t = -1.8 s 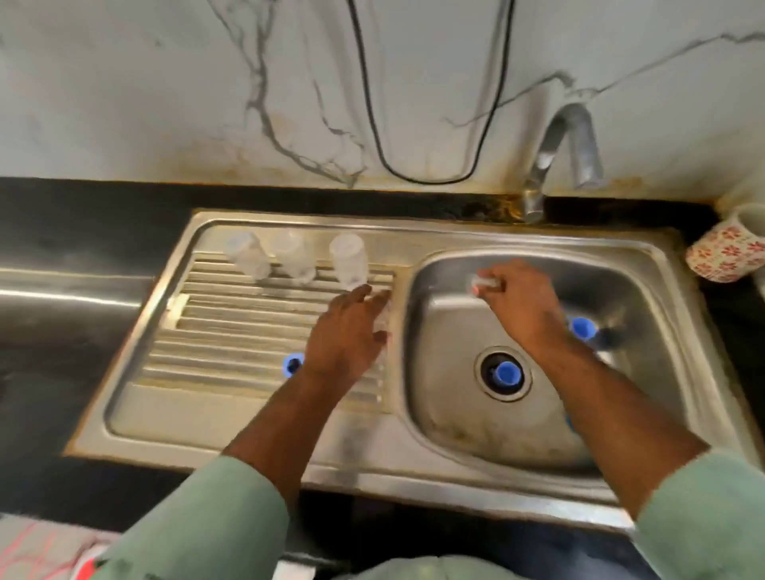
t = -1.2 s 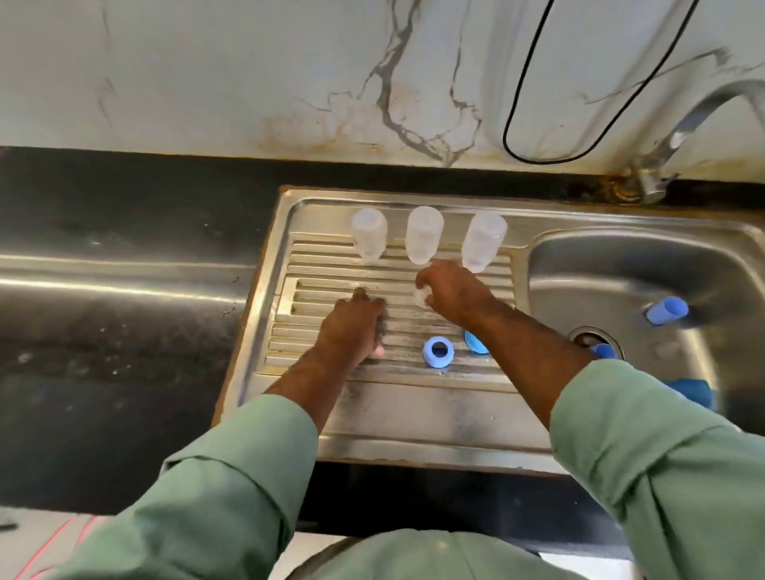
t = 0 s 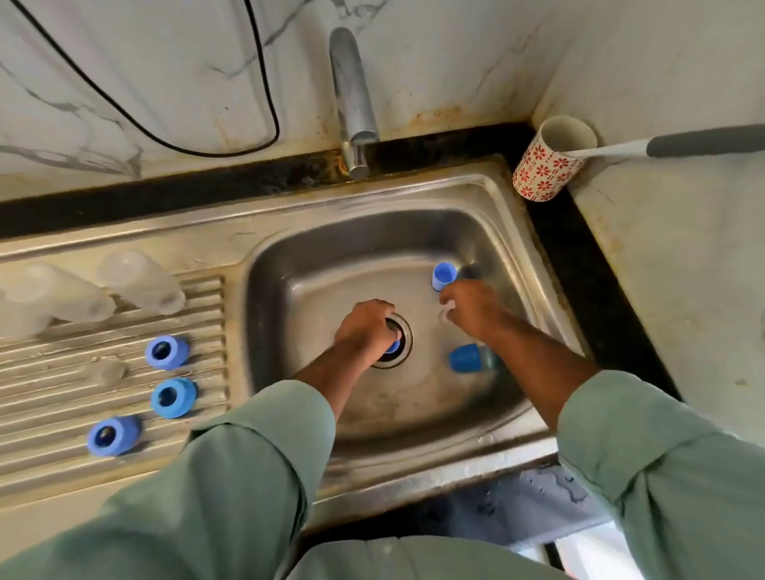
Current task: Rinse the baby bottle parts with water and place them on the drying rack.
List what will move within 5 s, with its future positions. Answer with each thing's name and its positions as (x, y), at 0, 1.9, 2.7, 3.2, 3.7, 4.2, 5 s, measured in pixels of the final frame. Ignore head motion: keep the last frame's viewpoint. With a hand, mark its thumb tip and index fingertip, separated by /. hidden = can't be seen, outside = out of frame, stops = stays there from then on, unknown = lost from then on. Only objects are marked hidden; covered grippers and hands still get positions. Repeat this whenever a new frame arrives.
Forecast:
clear bottle nipple: (448, 312) (358, 239) (365, 252) (367, 264) (366, 260) (362, 275) (365, 274)
metal tap handle: (354, 164) (345, 149) (341, 164) (339, 172) stops
left hand: (397, 332)/(390, 306) (350, 156)/(348, 156) unknown
right hand: (453, 312)/(443, 302) (367, 248)/(364, 241) (359, 260)/(357, 251) (371, 254)/(366, 266) (358, 268)/(360, 259) (359, 283)/(361, 280) (366, 262)/(367, 287)

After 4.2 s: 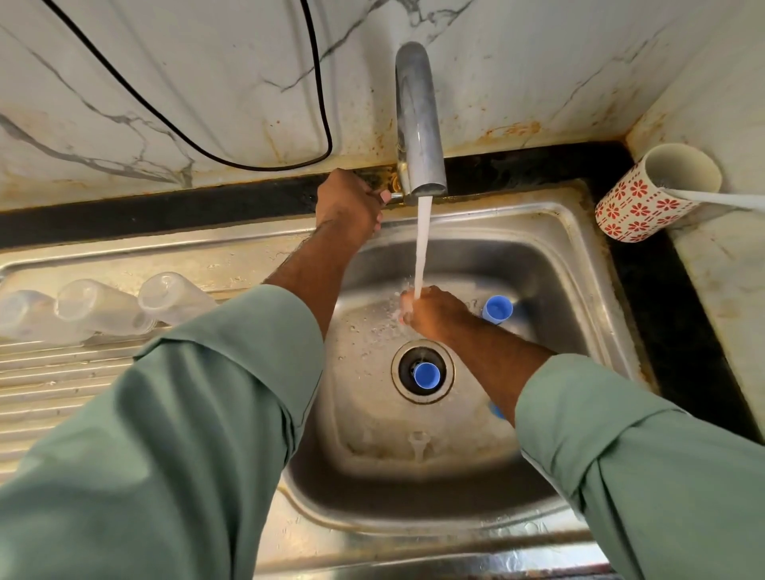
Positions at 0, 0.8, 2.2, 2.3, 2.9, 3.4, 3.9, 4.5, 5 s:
clear bottle nipple: (405, 304) (409, 305) hidden hidden (220, 369) (82, 414) (98, 406) stops
metal tap handle: (392, 195) (391, 198) (411, 185) stops
left hand: (381, 198)/(376, 197) (388, 201)/(377, 205) (385, 379)/(379, 348) (384, 384)/(379, 353) (174, 441)/(172, 411) (72, 481)/(65, 443) (61, 461)/(70, 447) (354, 426)/(355, 404) (370, 404)/(370, 389)
right hand: (402, 314)/(404, 308) (412, 292)/(410, 320) (454, 336)/(448, 327) (457, 336)/(462, 333) (211, 385)/(198, 366) (76, 415)/(71, 404) (84, 406)/(84, 376) (403, 443)/(401, 427) (427, 444)/(423, 434)

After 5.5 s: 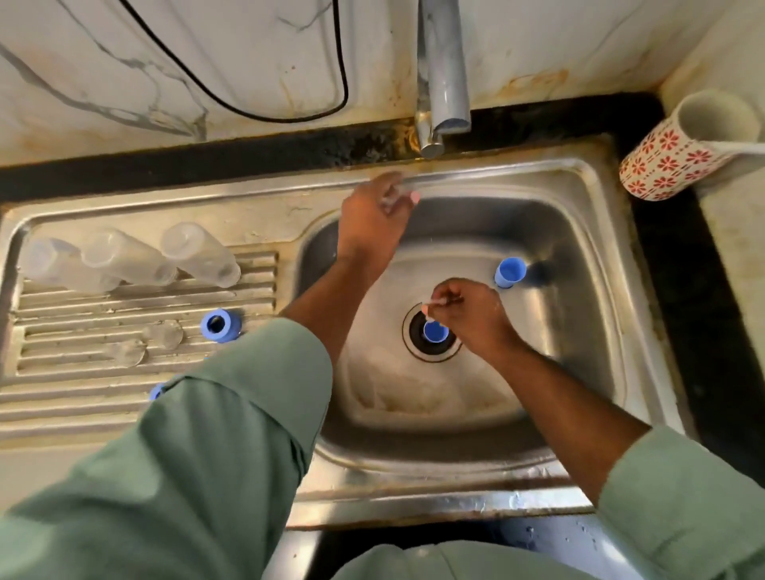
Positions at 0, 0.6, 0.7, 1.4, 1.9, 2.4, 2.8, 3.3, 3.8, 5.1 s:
clear bottle nipple: (430, 307) (430, 248) (428, 249) (424, 266) (427, 250) (429, 236) (359, 259) (254, 292) (120, 335) (90, 335)
left hand: (415, 193)/(402, 179) (407, 133)/(414, 141) (410, 131)/(416, 138) (411, 136)/(417, 144) (411, 136)/(418, 138) (432, 141)/(436, 129) (402, 318)/(408, 290) (373, 349)/(373, 322) (83, 402)/(86, 367) (247, 353)/(259, 350)
right hand: (426, 310)/(435, 308) (415, 260)/(419, 237) (412, 260)/(417, 238) (421, 265)/(419, 261) (435, 248)/(429, 250) (418, 249)/(420, 226) (471, 276)/(469, 262) (477, 354)/(481, 356) (112, 350)/(102, 325) (311, 338)/(310, 334)

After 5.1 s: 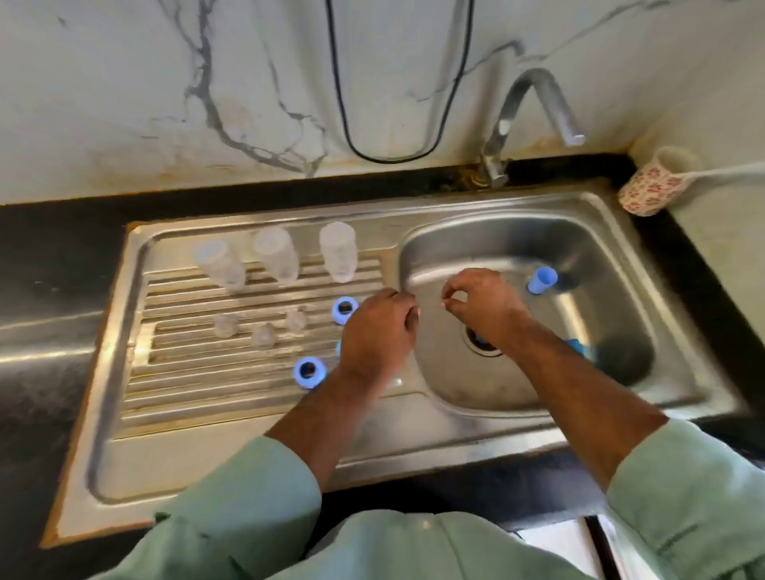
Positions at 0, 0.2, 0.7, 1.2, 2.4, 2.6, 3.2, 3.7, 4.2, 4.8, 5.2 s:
periwinkle blue bottle cap: (489, 330) (489, 330) (487, 331) (515, 292) (499, 257) (500, 251) (479, 257) (495, 253) (496, 250) (502, 261) (499, 263)
left hand: (412, 308)/(410, 312) (477, 297)/(472, 299) (471, 294)/(464, 289) (504, 182)/(483, 171) (495, 165)/(502, 169) (488, 163)/(500, 168) (484, 164)/(493, 172) (484, 162)/(485, 171) stops
right hand: (448, 302)/(444, 301) (508, 314)/(504, 315) (498, 341)/(482, 319) (516, 276)/(506, 292) (502, 229)/(493, 241) (512, 223)/(494, 237) (472, 256)/(480, 237) (482, 264)/(487, 244) (482, 262)/(495, 239) (505, 239)/(485, 255) (491, 262)/(488, 255)

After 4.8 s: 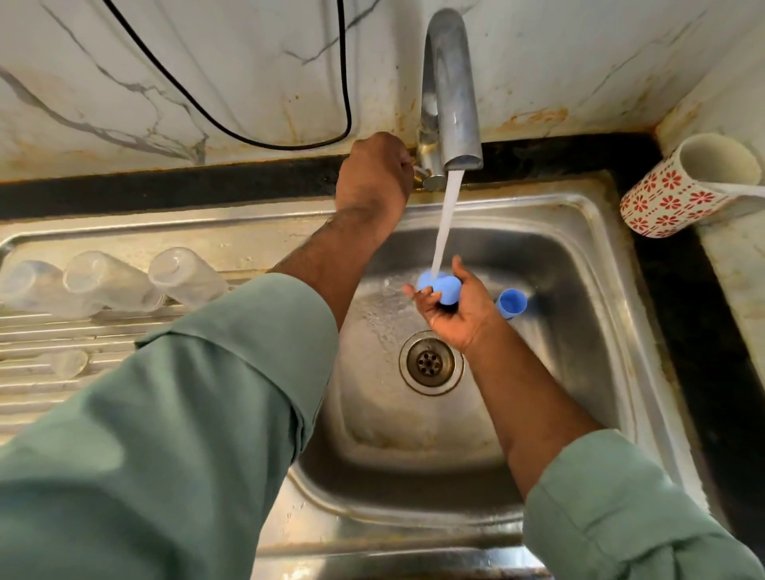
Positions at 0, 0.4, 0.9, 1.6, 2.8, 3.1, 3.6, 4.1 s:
periwinkle blue bottle cap: (439, 288) (435, 291) (430, 295) (457, 294) outside (21, 433) (22, 428) (24, 424)
left hand: (400, 157)/(405, 170) (404, 160)/(403, 165) (401, 164)/(410, 175) (385, 321)/(399, 291) (12, 475)/(12, 438) (13, 477)/(10, 435) outside (431, 372)/(432, 342)
right hand: (443, 261)/(420, 277) (427, 287)/(430, 275) (423, 310)/(428, 282) (459, 322)/(463, 303) (3, 448)/outside (30, 437)/(8, 409) (99, 417)/(90, 357) (473, 415)/(472, 373)

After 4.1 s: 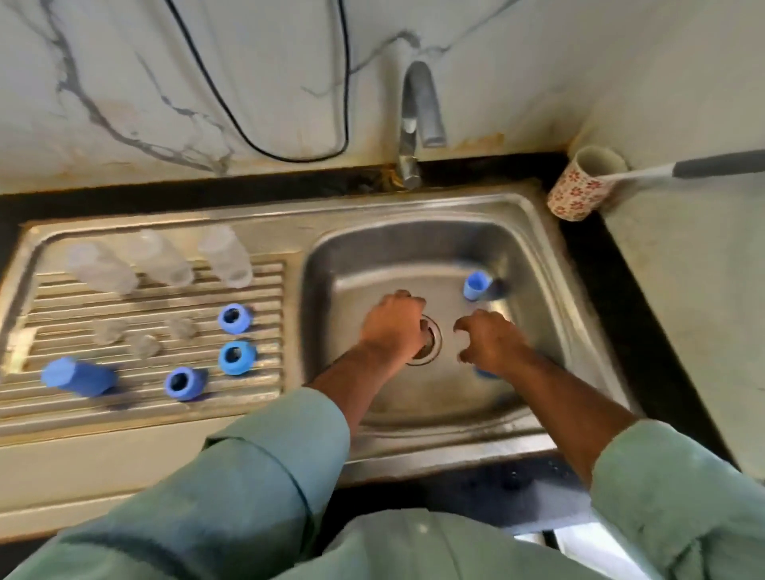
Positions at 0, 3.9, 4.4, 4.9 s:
teal blue bottle cap: (485, 371) (411, 277) stops
right hand: (457, 355)/(454, 327) (409, 289)/(406, 260) (399, 288)/(409, 258) (403, 295)/(408, 264)

